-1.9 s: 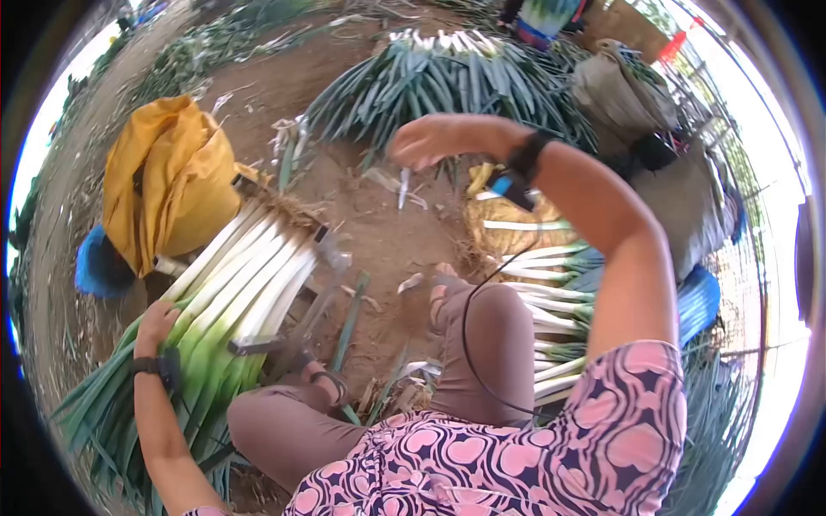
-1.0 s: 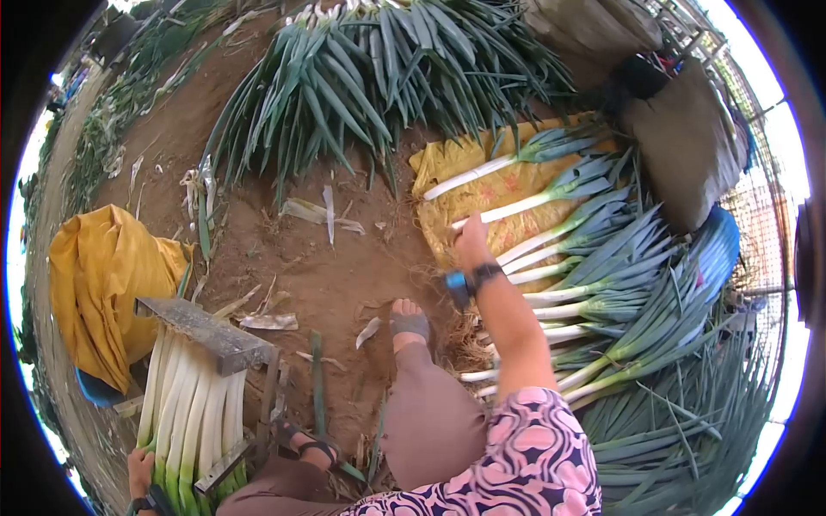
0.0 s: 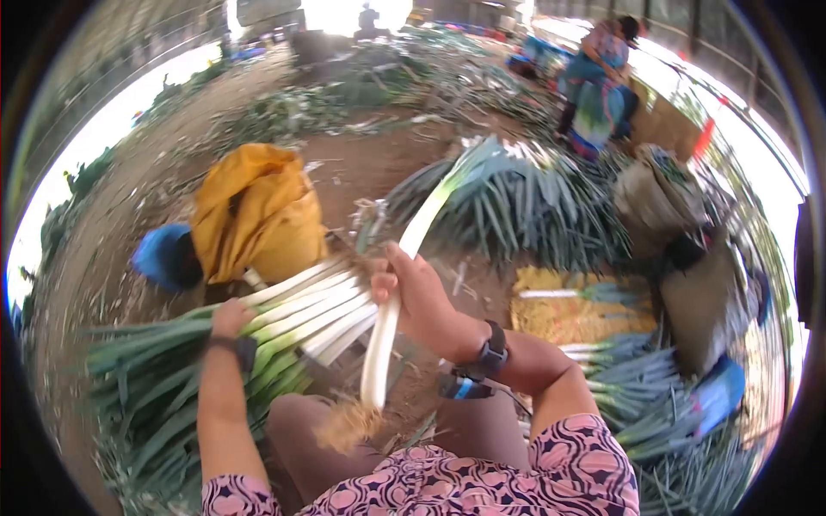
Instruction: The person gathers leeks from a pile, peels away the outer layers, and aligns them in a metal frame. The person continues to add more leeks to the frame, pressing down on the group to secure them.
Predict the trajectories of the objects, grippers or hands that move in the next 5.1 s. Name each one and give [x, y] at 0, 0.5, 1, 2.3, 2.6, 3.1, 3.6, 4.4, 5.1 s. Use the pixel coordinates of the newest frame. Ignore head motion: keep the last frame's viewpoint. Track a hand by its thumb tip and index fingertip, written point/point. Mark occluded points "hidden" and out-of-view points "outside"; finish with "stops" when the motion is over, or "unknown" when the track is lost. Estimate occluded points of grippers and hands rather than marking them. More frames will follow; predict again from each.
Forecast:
thick leek with roots: [441, 193] [212, 257] [213, 302] [235, 304] [231, 308] [230, 309] [227, 314] [243, 311] [242, 314]
left hand: [254, 315]/[244, 313] [257, 312]/[249, 310] [257, 313]/[251, 315] [227, 310]/[218, 303] [225, 315]/[210, 306] [150, 322]/[138, 344] [158, 345]/[148, 346] [156, 355]/[158, 356] [172, 336]/[168, 326]
right hand: [390, 245]/[388, 255] [301, 316]/[295, 291] [285, 286]/[271, 273] [290, 284]/[279, 275] [293, 284]/[282, 275] [294, 283]/[284, 274] [294, 283]/[285, 274] [295, 284]/[286, 275] [296, 277]/[291, 267]

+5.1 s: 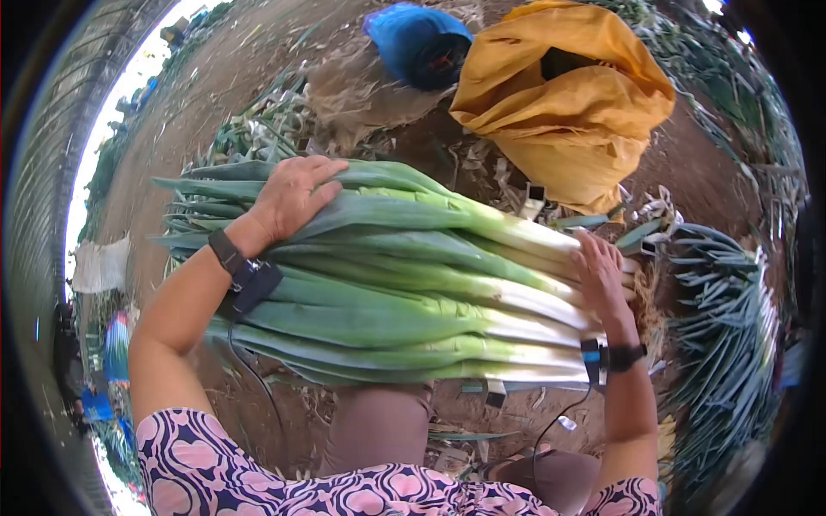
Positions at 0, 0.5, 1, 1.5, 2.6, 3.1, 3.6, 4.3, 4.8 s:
thick leek with roots: [467, 214] [466, 234] [466, 234] [466, 234] [466, 234] [466, 234] [466, 234] [466, 234] [475, 242]
left hand: [336, 189]/[341, 162] [339, 200]/[332, 161] [356, 233]/[353, 192] [345, 216]/[345, 182] [364, 298]/[366, 248] [380, 329]/[394, 280] [370, 321]/[385, 266] [535, 314]/[553, 277] [534, 314]/[554, 277]
right hand: [576, 256]/[581, 235] [352, 243]/[350, 163] [353, 232]/[354, 177] [355, 229]/[357, 179] [358, 229]/[357, 176] [352, 220]/[359, 171] [371, 198]/[393, 151] [577, 307]/[589, 285] [592, 262]/[597, 245]

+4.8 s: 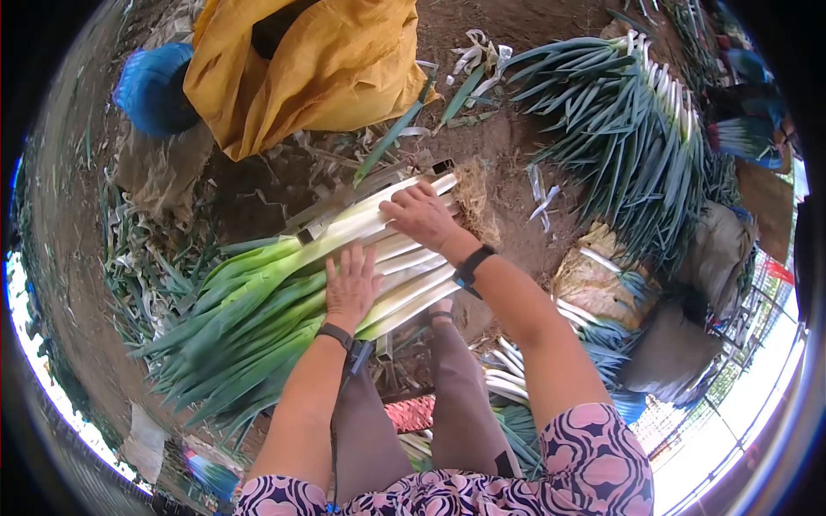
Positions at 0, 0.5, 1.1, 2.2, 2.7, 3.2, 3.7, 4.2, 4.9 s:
thick leek with roots: [310, 252] [303, 258] [298, 270] stops
left hand: [379, 279]/[372, 249] [373, 280]/[340, 240] [373, 275]/[342, 237] [372, 276]/[346, 242] [369, 279]/[349, 250] [374, 216]/[376, 212] [372, 214]/[367, 207] [380, 213]/[367, 207] [391, 217]/[378, 203]
right hand: [392, 224]/[386, 211] [388, 223]/[382, 207] [385, 224]/[387, 199] [396, 202]/[400, 194] [411, 212]/[408, 207] [415, 206]/[423, 203] [423, 207]/[426, 192] [415, 220]/[422, 193] [411, 227]/[422, 200]

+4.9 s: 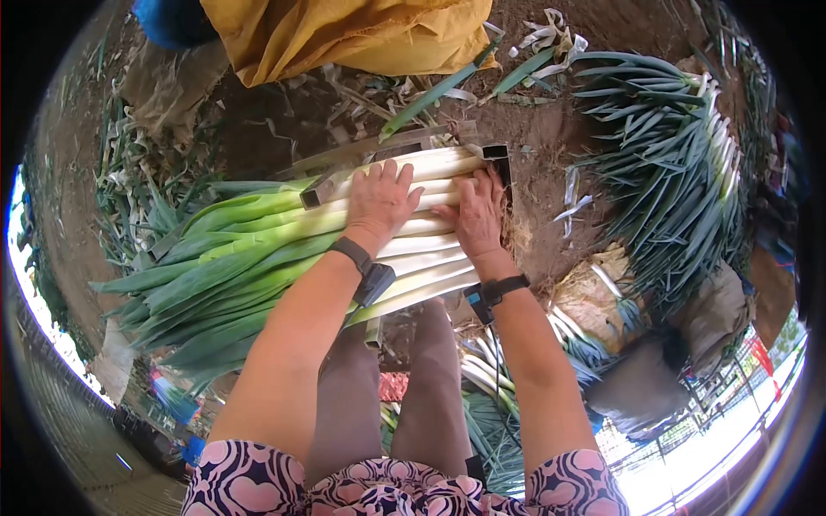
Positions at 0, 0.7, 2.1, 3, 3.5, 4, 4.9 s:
left hand: [418, 191]/[406, 171] [412, 188]/[411, 159] [419, 193]/[415, 154] [421, 193]/[414, 156] [420, 194]/[415, 160] [421, 196]/[415, 160] [420, 197]/[423, 164]
right hand: [437, 207]/[457, 180] [429, 166]/[436, 151] [449, 193]/[460, 190] [458, 187]/[462, 181] [459, 185]/[461, 171] [473, 180]/[466, 167] [467, 177]/[463, 167]

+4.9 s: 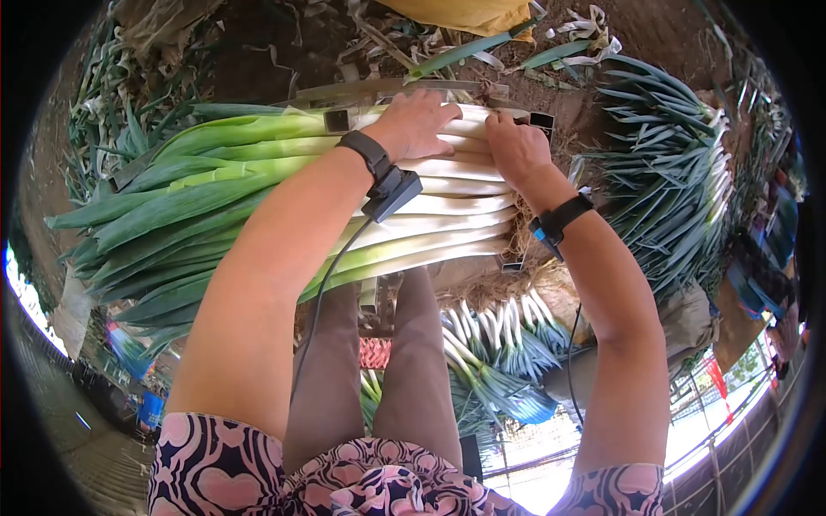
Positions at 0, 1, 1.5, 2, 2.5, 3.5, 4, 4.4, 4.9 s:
long leek with roots: hidden hidden hidden hidden hidden [499, 355] [499, 355] [498, 346] [513, 378]
left hand: [447, 150]/[454, 115] [400, 188]/[406, 152] [332, 220]/[331, 169] [355, 231]/[351, 177] [356, 240]/[356, 186] [320, 211]/[343, 181] [327, 209]/[340, 184] [313, 253]/[334, 232] [322, 258]/[346, 240]
right hand: [500, 140]/[497, 129] [507, 141]/[490, 122] [472, 205]/[476, 172] [434, 219]/[446, 183] [451, 283]/[469, 260] [456, 317]/[457, 313] [499, 322]/[499, 319] [514, 323]/[510, 319] [517, 365]/[515, 362]

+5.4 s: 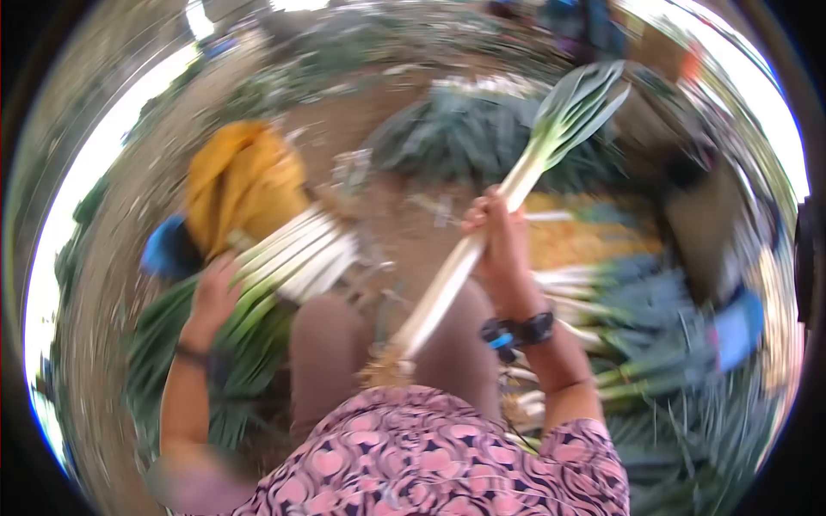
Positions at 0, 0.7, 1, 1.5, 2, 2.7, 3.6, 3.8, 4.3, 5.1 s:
long leek with roots: [529, 168] [157, 236] [199, 239] [230, 249] [230, 256] [221, 264] [235, 255] [245, 251] stops
slender leek with roots: [596, 268] [596, 268] [596, 268] [596, 268] [596, 268] [596, 268] [596, 268] [596, 268] [596, 268] [581, 254]
left hand: [239, 284]/[240, 262] [159, 244]/[159, 232] [210, 258]/[202, 244] [239, 255]/[231, 259] [240, 257]/[235, 258] [220, 268]/[211, 271] stops
right hand: [488, 192]/[491, 192] [225, 211]/[221, 201] [260, 224]/[258, 218] [287, 229]/[284, 226] [289, 228]/[288, 226] [292, 227]/[290, 226] [277, 243]/[279, 239] [278, 236]/[276, 225] [583, 261]/[582, 263] [528, 254]/[538, 255]

